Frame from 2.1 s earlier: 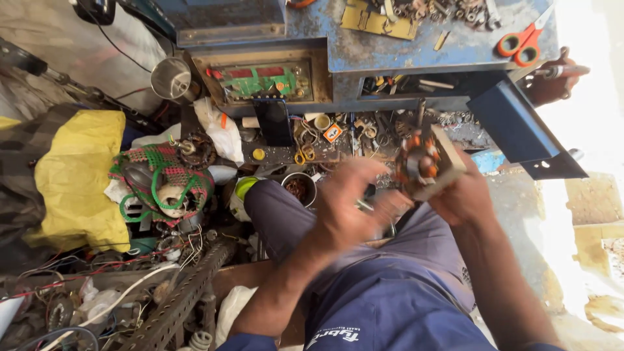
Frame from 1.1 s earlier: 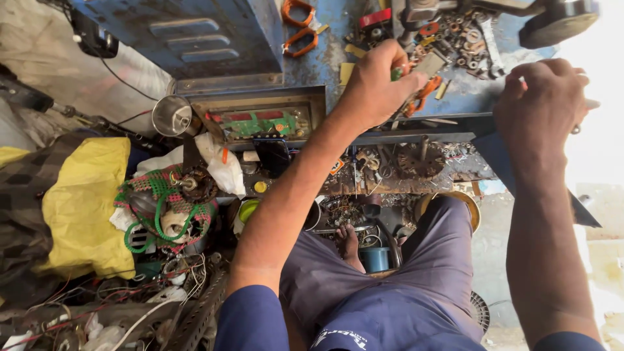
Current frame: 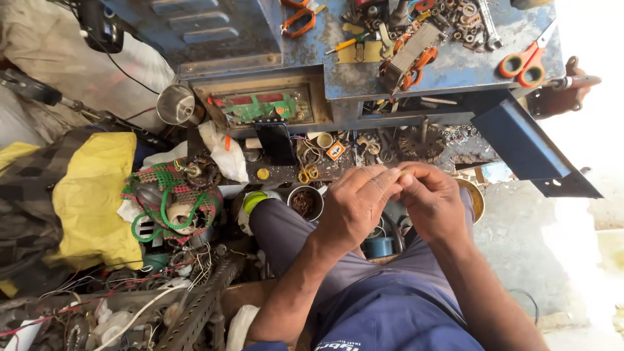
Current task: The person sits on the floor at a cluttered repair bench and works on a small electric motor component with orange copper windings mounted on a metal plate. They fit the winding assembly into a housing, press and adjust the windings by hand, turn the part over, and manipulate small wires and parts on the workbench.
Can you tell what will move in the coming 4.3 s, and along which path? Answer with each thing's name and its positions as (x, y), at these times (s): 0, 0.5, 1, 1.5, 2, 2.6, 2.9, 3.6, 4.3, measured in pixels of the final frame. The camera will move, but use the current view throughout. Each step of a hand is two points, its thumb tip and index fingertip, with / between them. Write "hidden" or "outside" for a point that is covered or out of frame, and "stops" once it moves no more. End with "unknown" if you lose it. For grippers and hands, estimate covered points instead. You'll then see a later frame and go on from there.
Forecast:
motor stator with orange copper windings: (410, 58) (418, 62) (394, 175) (410, 217) (421, 230) (414, 242) (409, 239) (410, 242) (435, 233)
small yellowish insulation strip: (408, 136) (382, 182) hidden hidden hidden hidden hidden hidden hidden
left hand: (396, 189)/(398, 171) (371, 182)/(371, 175) (383, 202)/(386, 196) (399, 254)/(401, 245) (379, 273)/(382, 255) (373, 274)/(366, 267) (367, 270)/(363, 263) (366, 271)/(364, 266) (375, 252)/(387, 236)
right hand: (405, 179)/(399, 176) (436, 62)/(447, 30) (401, 155)/(392, 139) (409, 215)/(393, 181) (410, 222)/(388, 195) (409, 231)/(387, 209) (406, 233)/(385, 206) (406, 239)/(384, 214) (425, 226)/(408, 200)

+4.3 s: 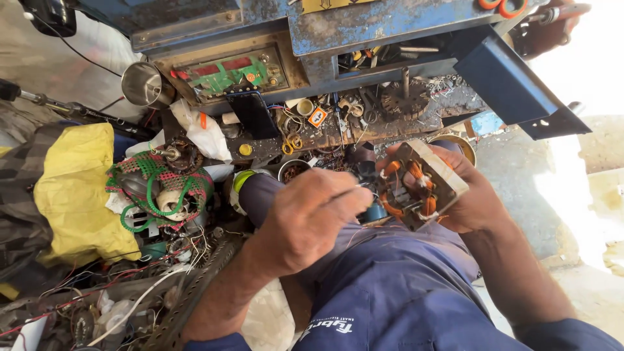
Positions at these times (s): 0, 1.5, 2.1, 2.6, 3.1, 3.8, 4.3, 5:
motor stator with orange copper windings: (420, 184) (417, 190) (425, 196) (430, 198) (426, 197) (426, 191) (420, 191) (419, 189)
small yellowish insulation strip: hidden (329, 185) hidden hidden (403, 295) hidden hidden hidden
left hand: (356, 212)/(366, 193) (329, 192)/(331, 187) (350, 262)/(357, 256) (369, 258)/(383, 252) (386, 296)/(394, 293) (399, 209)/(411, 186) (394, 205)/(400, 191) (389, 208)/(393, 193)
right hand: (412, 179)/(393, 154) (416, 177)/(394, 158) (413, 187)/(399, 161) (419, 189)/(403, 163) (420, 190)/(404, 166) (426, 183)/(410, 162) (421, 186)/(406, 159) (415, 185)/(402, 162)

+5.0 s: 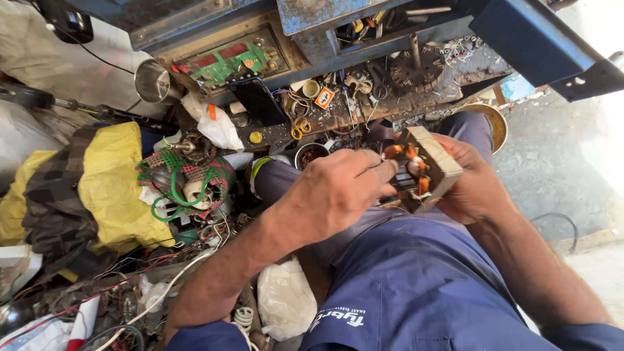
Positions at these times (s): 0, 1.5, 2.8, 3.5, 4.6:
motor stator with orange copper windings: (419, 169) (410, 154) (410, 119) (409, 115) (365, 122)
left hand: (381, 191)/(384, 174) (371, 165)/(365, 161) (375, 115)/(370, 89) (365, 110)/(362, 95) (330, 122)/(326, 104)
right hand: (414, 164)/(401, 141) (409, 146)/(396, 130) (403, 114)/(385, 88) (396, 105)/(380, 96) (354, 113)/(341, 95)

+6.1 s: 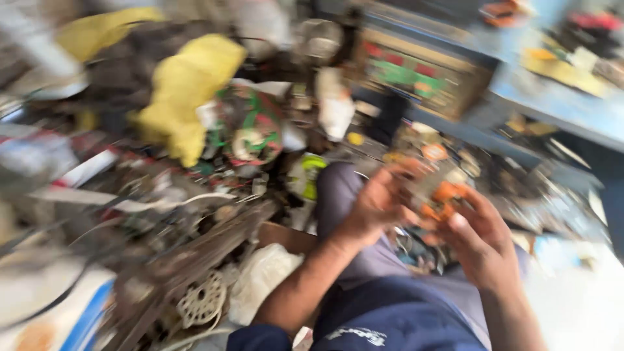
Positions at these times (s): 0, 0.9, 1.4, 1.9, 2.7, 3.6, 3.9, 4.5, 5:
motor stator with orange copper windings: (433, 192) (491, 198) (494, 178) (499, 178) (505, 198) (511, 221) (504, 247) (504, 238) (511, 224)
left hand: (411, 215)/(414, 165) (455, 213)/(464, 159) (456, 186)/(476, 139) (462, 191)/(479, 144) (470, 219)/(484, 163) (471, 210)/(496, 175) (466, 221)/(494, 202) (487, 233)/(498, 194) (483, 232)/(482, 180)
right hand: (459, 217)/(460, 184) (473, 233)/(491, 219) (488, 225)/(496, 228) (486, 214)/(500, 213) (526, 221)/(563, 190) (537, 224)/(558, 197) (525, 243)/(522, 225) (513, 246)/(537, 208) (514, 249)/(542, 199)

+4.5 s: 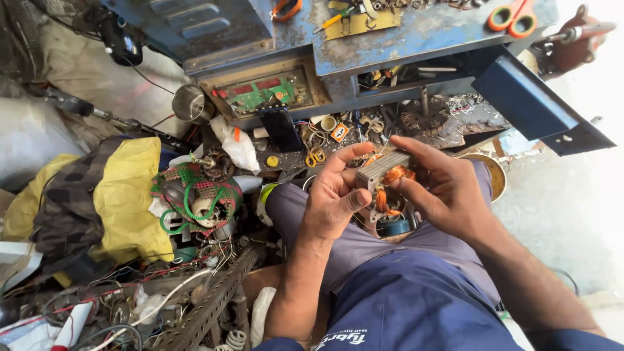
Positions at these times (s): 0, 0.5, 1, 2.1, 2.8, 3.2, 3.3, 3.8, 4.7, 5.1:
motor stator with orange copper windings: (387, 182) (384, 168) (386, 168) (389, 146) (385, 145) (381, 150) (379, 147) (386, 139) (382, 149) (409, 149)
left hand: (362, 194)/(367, 146) (367, 190)/(347, 146) (365, 183)/(362, 162) (374, 137)/(376, 117) (366, 165)/(374, 143) (369, 183)/(372, 159) (384, 186)/(382, 157) (376, 167)/(380, 148) (365, 172)/(361, 164) (379, 173)/(384, 150)
right hand: (399, 183)/(395, 141) (397, 188)/(389, 134) (376, 190)/(387, 135) (397, 146)/(395, 114) (398, 129)/(394, 113) (386, 139)/(381, 123) (386, 135)/(382, 118) (399, 127)/(396, 108) (404, 178)/(410, 143) (403, 149)/(401, 111)

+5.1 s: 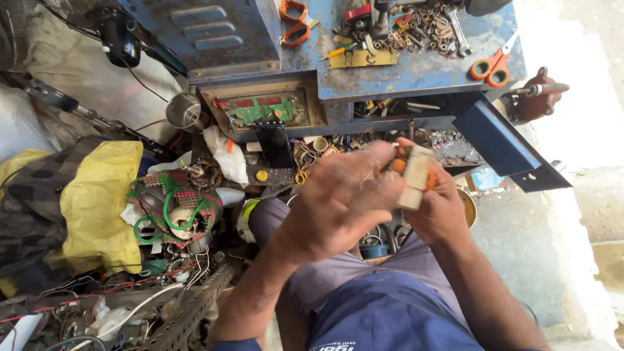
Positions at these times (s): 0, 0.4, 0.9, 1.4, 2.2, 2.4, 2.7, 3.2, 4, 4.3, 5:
motor stator with orange copper windings: (409, 176) (418, 195) (414, 195) (434, 101) (411, 65) (412, 69) (413, 66) (419, 65) (418, 61) (421, 62) (414, 61)
left hand: (387, 198)/(395, 175) (388, 180)/(387, 167) (386, 180)/(386, 168) (424, 146)/(408, 106) (385, 65)/(387, 42) (400, 106)/(402, 68) (398, 104)/(401, 70) (410, 50)/(410, 46) (413, 86)/(415, 68) (414, 76)/(413, 67) (415, 94)/(406, 45)
right hand: (404, 176)/(404, 140) (413, 183)/(402, 151) (417, 179)/(402, 156) (434, 107)/(430, 89) (433, 87)/(441, 56) (433, 95)/(430, 64) (436, 84)/(432, 56) (428, 52)/(426, 42) (424, 87)/(420, 69) (427, 76)/(424, 62) (438, 66)/(430, 45)

